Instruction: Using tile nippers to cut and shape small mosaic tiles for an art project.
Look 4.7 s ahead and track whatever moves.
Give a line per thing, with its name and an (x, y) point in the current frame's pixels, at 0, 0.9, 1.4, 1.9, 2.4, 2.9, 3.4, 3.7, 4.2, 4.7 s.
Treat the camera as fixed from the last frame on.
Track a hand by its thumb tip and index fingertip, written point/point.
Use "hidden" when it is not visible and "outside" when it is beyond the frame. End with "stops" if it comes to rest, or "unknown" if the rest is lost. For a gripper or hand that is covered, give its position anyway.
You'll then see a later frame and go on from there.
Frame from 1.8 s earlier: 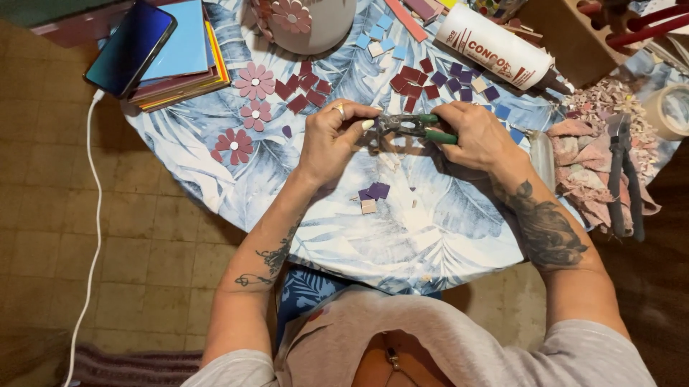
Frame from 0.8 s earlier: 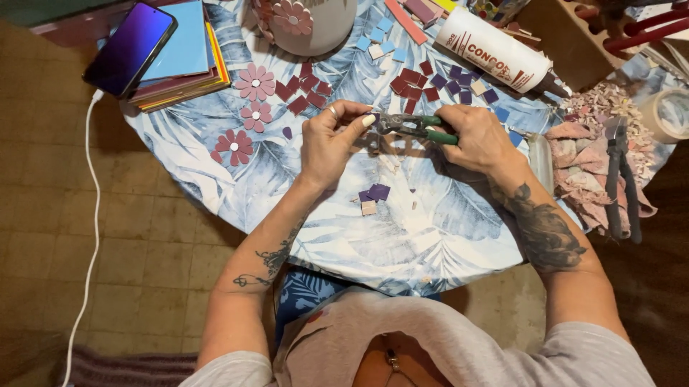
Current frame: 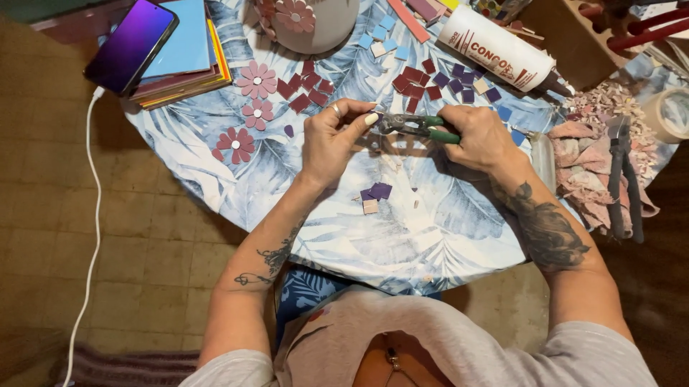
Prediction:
left hand: (373, 117)/(373, 107) (371, 117)/(376, 105) (374, 118)/(374, 110) (375, 120)/(377, 111) (370, 118)/(376, 110) (371, 119)/(377, 109) (371, 117)/(371, 109) (369, 119)/(374, 114) (369, 120)/(376, 115) (374, 117)/(375, 126)

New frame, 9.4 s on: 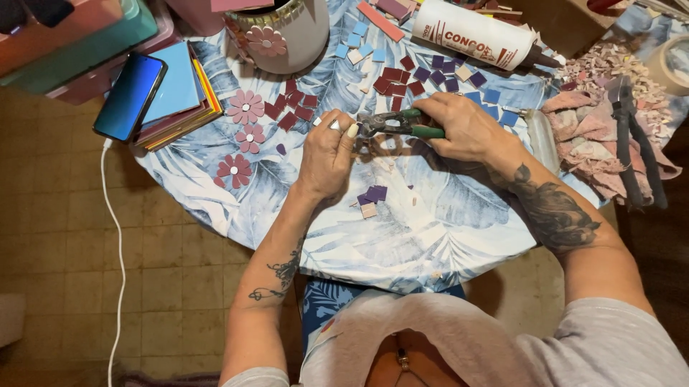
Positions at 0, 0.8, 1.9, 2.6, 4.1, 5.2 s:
right hand: (422, 136)/(413, 107) (418, 131)/(422, 119) (421, 131)/(417, 112) (418, 132)/(419, 120) (412, 136)/(406, 119) (410, 132)/(418, 128)

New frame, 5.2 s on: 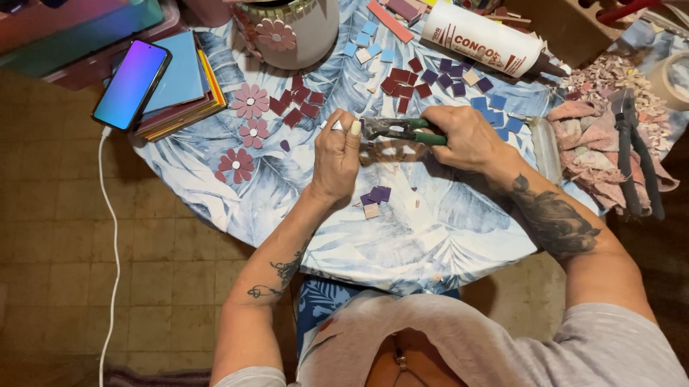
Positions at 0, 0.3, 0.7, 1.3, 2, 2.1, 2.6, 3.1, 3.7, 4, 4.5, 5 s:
green-handled tile nippers: (406, 130) (412, 123) (425, 98) (426, 98) (409, 122) (409, 122) (407, 123) stops
left hand: (353, 125)/(356, 143) (357, 122)/(357, 142) (354, 119)/(356, 99) (354, 130)/(352, 96) (359, 116)/(356, 107) (359, 116)/(356, 108) (363, 117)/(360, 112) (360, 117)/(360, 115) (356, 122)/(362, 136) stops
right hand: (418, 134)/(425, 131) (431, 136)/(426, 117) (446, 121)/(436, 96) (438, 120)/(431, 101) (431, 136)/(421, 112) (429, 136)/(418, 110) (423, 134)/(417, 111) (421, 132)/(418, 116) (424, 137)/(422, 122) (422, 134)/(423, 126) (422, 136)/(419, 117) (420, 135)/(418, 119)

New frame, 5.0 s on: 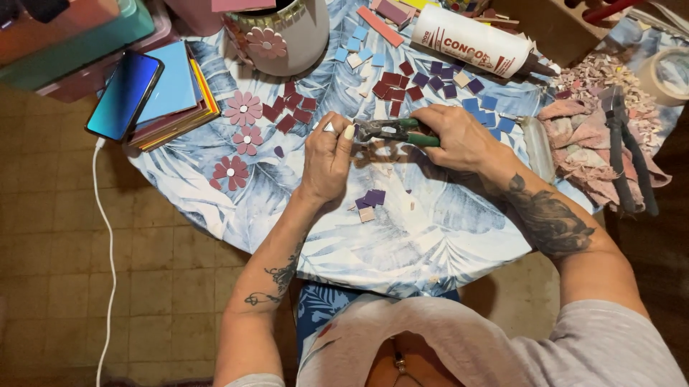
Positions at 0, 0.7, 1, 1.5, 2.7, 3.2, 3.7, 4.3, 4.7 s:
green-handled tile nippers: (398, 131) (400, 131) (399, 128) (400, 129) (414, 129) (416, 134) (415, 140) (406, 125) (400, 135)
small purple mosaic tile: (355, 128) (355, 128) (356, 129) (357, 129) (385, 157) (381, 159) (385, 154) (353, 125) (354, 129)
left hand: (348, 127)/(351, 143) (347, 128)/(350, 144) (349, 127)/(353, 145) (350, 127)/(352, 144) (380, 151)/(378, 161) (377, 145)/(375, 163) (370, 136)/(380, 158) (343, 124)/(350, 144) (346, 126)/(347, 147)
right hand: (412, 138)/(410, 121) (412, 134)/(419, 129) (414, 135)/(411, 118) (415, 135)/(411, 119) (388, 161)/(391, 152) (383, 167)/(388, 142) (389, 161)/(394, 134) (424, 142)/(413, 124) (421, 146)/(409, 126)

